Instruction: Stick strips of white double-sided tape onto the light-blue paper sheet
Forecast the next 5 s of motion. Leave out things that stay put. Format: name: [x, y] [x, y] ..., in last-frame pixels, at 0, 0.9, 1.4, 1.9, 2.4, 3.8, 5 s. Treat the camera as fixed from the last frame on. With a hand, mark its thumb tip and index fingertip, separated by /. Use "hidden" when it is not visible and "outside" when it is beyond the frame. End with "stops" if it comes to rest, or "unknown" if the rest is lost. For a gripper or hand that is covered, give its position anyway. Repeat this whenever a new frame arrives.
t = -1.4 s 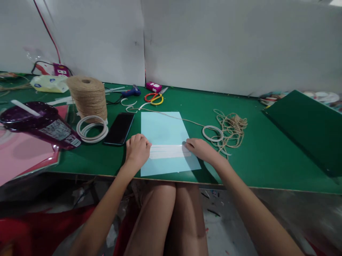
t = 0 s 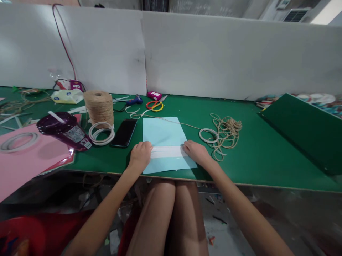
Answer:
left hand: [151, 148]/[149, 149] [150, 150]/[150, 150] [150, 146]/[148, 149] [150, 146]/[148, 150] [150, 146]/[148, 149] [151, 159]/[152, 148] [149, 150]/[152, 140]
right hand: [184, 146]/[186, 149] [186, 146]/[187, 151] [185, 146]/[187, 151] [185, 147]/[187, 151] [186, 146]/[187, 150] [189, 160]/[187, 147] [209, 140]/[207, 140]

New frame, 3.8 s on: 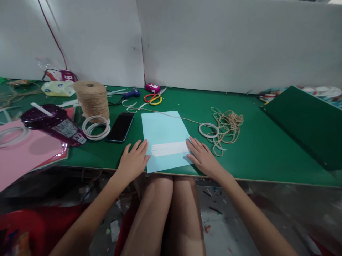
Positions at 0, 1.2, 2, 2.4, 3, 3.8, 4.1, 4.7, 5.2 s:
white double-sided tape roll: [208, 130] [209, 130] [176, 121] [175, 110] [174, 113] [191, 107] [192, 108] [195, 108] [198, 109]
white tape strip: hidden hidden hidden hidden hidden [172, 112] [174, 113] [177, 114] [182, 116]
left hand: [149, 155]/[149, 143] [146, 145]/[149, 135] [165, 133]/[170, 127] [172, 118]/[173, 112] [167, 116]/[168, 117] [161, 112]/[163, 108] [161, 113]/[162, 114] [163, 115]/[164, 116] [169, 120]/[171, 121]
right hand: [188, 155]/[186, 142] [209, 135]/[207, 134] [178, 129]/[177, 129] [175, 118]/[173, 117] [172, 122]/[169, 124] [188, 117]/[181, 111] [188, 117]/[183, 110] [193, 114]/[187, 107] [197, 113]/[192, 106]

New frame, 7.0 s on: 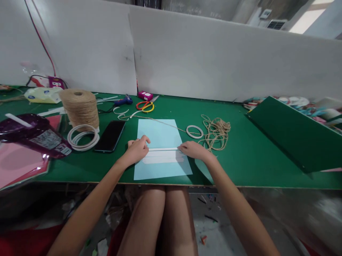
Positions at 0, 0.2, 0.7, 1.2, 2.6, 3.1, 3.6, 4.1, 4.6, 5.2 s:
white double-sided tape roll: [194, 132] [194, 132] [194, 132] [194, 132] [194, 132] [194, 132] [194, 132] [194, 132] [194, 131] [166, 119]
loose tangle of jute twine: [216, 131] [216, 131] [216, 131] [216, 131] [216, 131] [216, 131] [216, 131] [216, 131] [216, 131] [207, 127]
left hand: [145, 147]/[149, 144] [145, 147]/[149, 143] [144, 148]/[148, 146] [144, 148]/[147, 147] [145, 149]/[146, 149] [142, 148]/[146, 148] [144, 148]/[145, 147] [142, 150]/[145, 148] [142, 149]/[146, 149] [164, 125]/[166, 116]
right hand: [179, 147]/[184, 155] [179, 147]/[181, 154] [179, 148]/[180, 152] [179, 148]/[180, 152] [183, 147]/[188, 149] [159, 168]/[157, 152] [180, 166]/[177, 153] [185, 167]/[181, 153] [196, 139]/[192, 137] [169, 121]/[171, 108]

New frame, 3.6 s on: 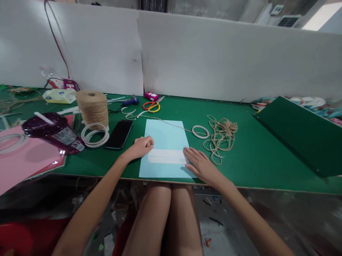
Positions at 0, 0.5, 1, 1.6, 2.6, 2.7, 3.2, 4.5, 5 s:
white double-sided tape roll: [200, 132] [200, 132] [200, 131] [173, 119] [196, 115] [201, 117] hidden [215, 106] [224, 105]
loose tangle of jute twine: [223, 134] [223, 134] [223, 134] [211, 123] [217, 123] [218, 124] hidden [211, 129] [211, 128]
left hand: [151, 146]/[152, 146] [149, 149]/[152, 146] [149, 147]/[152, 147] [170, 125]/[172, 116] [150, 96]/[151, 94] [147, 99]/[148, 99] [147, 113]/[150, 114] [146, 124]/[151, 125] [147, 125]/[152, 127]
right hand: [186, 165]/[182, 152] [191, 165]/[187, 152] [202, 139]/[198, 137] [175, 121]/[178, 108] [188, 120]/[185, 118] [194, 119]/[190, 117] unknown

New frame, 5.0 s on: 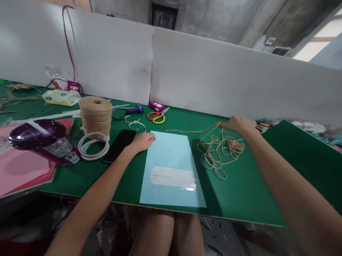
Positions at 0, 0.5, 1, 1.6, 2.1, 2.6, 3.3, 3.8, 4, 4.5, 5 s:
white double-sided tape roll: [235, 126] [201, 120] [173, 138] [177, 137] [173, 142] [173, 148] [189, 137] [191, 138] [192, 138] [193, 136] [212, 144]
white tape strip: hidden hidden hidden hidden hidden [165, 140] [176, 140] [177, 144] [180, 144] [180, 149] [179, 137]
left hand: [152, 139]/[156, 141] [164, 138]/[169, 138] [169, 142]/[170, 139] [171, 145]/[174, 142] [170, 143]/[171, 144] [158, 134]/[158, 134] [167, 142]/[168, 142] [170, 147]/[170, 148] [172, 149]/[173, 151] [173, 150]/[174, 152] [167, 143]/[169, 143]
right hand: [216, 125]/[229, 125] [200, 122]/[201, 122] [173, 147]/[168, 136] [173, 148]/[172, 132] [171, 150]/[165, 143] [177, 151]/[173, 156] [189, 141]/[182, 139] [190, 142]/[182, 139] [191, 141]/[184, 139] [195, 139]/[188, 137] [193, 136]/[189, 129]

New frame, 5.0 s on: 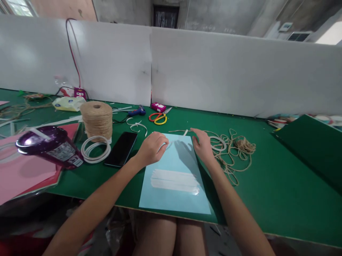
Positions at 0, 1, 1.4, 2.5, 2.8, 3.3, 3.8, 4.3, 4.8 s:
white tape strip: [177, 138] [174, 163] [173, 163] [175, 174] [175, 174] [174, 174] [174, 175] [172, 172] [172, 172]
left hand: [165, 145]/[168, 145] [159, 151]/[159, 152] [158, 154]/[159, 152] [158, 165]/[157, 168] [157, 165]/[156, 168] [157, 165]/[156, 168] [157, 165]/[157, 166] [157, 166]/[158, 160] [152, 162]/[158, 158]
right hand: [195, 137]/[191, 129] [193, 160]/[193, 164] [190, 171]/[192, 177] [195, 172]/[200, 173] [195, 173]/[200, 174] [192, 173]/[197, 177] [196, 172]/[202, 179] [200, 167]/[201, 171] [206, 176]/[191, 171]

